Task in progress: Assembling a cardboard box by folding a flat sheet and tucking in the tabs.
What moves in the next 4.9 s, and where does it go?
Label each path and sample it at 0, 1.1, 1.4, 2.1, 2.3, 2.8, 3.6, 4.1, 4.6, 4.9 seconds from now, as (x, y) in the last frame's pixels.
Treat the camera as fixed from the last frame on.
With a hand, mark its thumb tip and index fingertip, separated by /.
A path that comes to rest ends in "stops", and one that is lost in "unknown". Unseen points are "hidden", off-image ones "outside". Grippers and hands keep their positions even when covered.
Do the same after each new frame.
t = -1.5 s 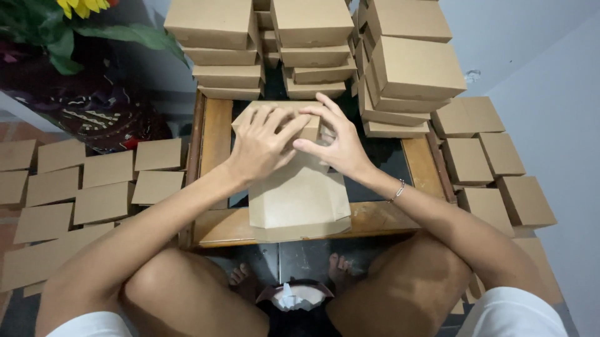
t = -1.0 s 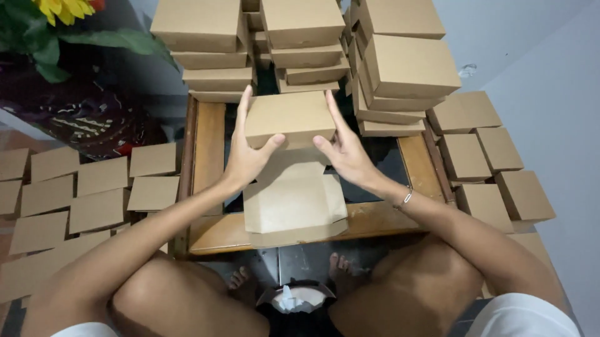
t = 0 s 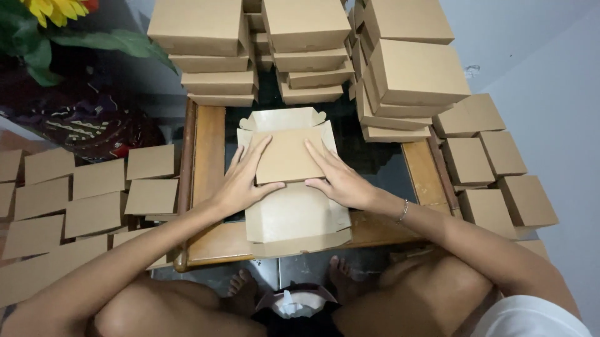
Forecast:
closed brown cardboard box: (289, 155) (295, 138) (339, 100) (431, 61) (427, 65) (427, 65) (420, 68) (424, 69) (480, 97) (558, 142)
stack of brown cardboard boxes: (411, 95) (411, 95) (411, 95) (411, 95) (411, 95) (410, 120) (405, 121) (414, 120) (477, 137) (534, 175)
left hand: (283, 188)/(271, 137) (289, 173)/(256, 113) (330, 130)/(288, 64) (416, 68)/(387, 32) (377, 68)/(363, 40) (380, 69)/(365, 76) (372, 79)/(355, 96) (388, 83)/(374, 95) (432, 102)/(440, 108) (500, 128)/(492, 139)
right hand: (307, 184)/(305, 142) (327, 171)/(331, 122) (367, 143)/(398, 94) (457, 99)/(468, 78) (462, 99)/(482, 68) (484, 97)/(442, 95) (462, 96)/(436, 108) (459, 102)/(441, 113) (553, 134)/(504, 125) outside/(583, 173)

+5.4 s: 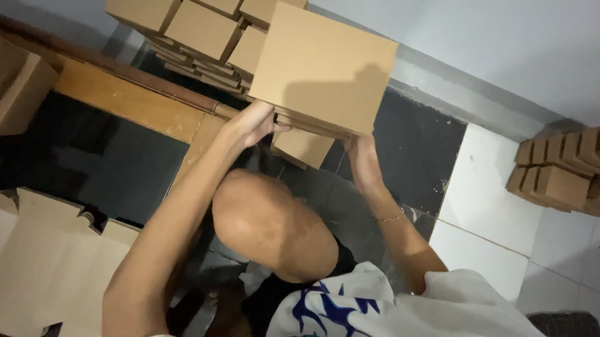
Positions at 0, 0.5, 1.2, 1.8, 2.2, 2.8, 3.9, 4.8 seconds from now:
closed brown cardboard box: (323, 68) (385, 92) (423, 126) (392, 148) (374, 144) (362, 123) hidden hidden
stack of brown cardboard boxes: (309, 123) (352, 142) (394, 151) (379, 170) (367, 169) (354, 147) hidden hidden
flat die-cut cardboard sheet: (56, 276) (56, 276) (56, 276) (56, 276) (56, 276) (56, 276) (250, 191) (274, 174)
left hand: (291, 82)/(290, 87) (326, 86)/(324, 96) (389, 106)/(379, 117) (369, 120)/(360, 136) (345, 136)/(341, 145) (338, 136)/(336, 143) (253, 143)/(237, 148) (187, 180)/(184, 171)
right hand: (364, 123)/(352, 106) (416, 150)/(399, 128) (438, 153)/(424, 150) (406, 174)/(392, 179) (394, 160)/(381, 165) (390, 123)/(381, 124) (287, 140)/(278, 125) (265, 124)/(261, 117)

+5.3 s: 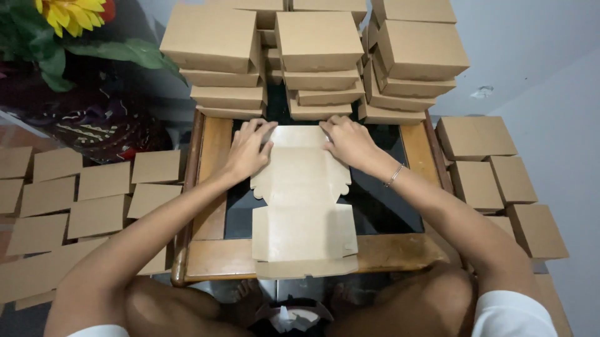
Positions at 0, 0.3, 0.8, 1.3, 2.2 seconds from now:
flat die-cut cardboard sheet: (302, 199) (293, 193) (276, 175) stops
left hand: (270, 144)/(276, 126) (261, 137)/(265, 121) (232, 123)/(236, 103) (228, 121)/(228, 98) (222, 123)/(226, 107)
right hand: (326, 147)/(323, 127) (314, 139)/(306, 122) (286, 118)/(280, 99) (291, 113)/(286, 93) (294, 109)/(290, 99)

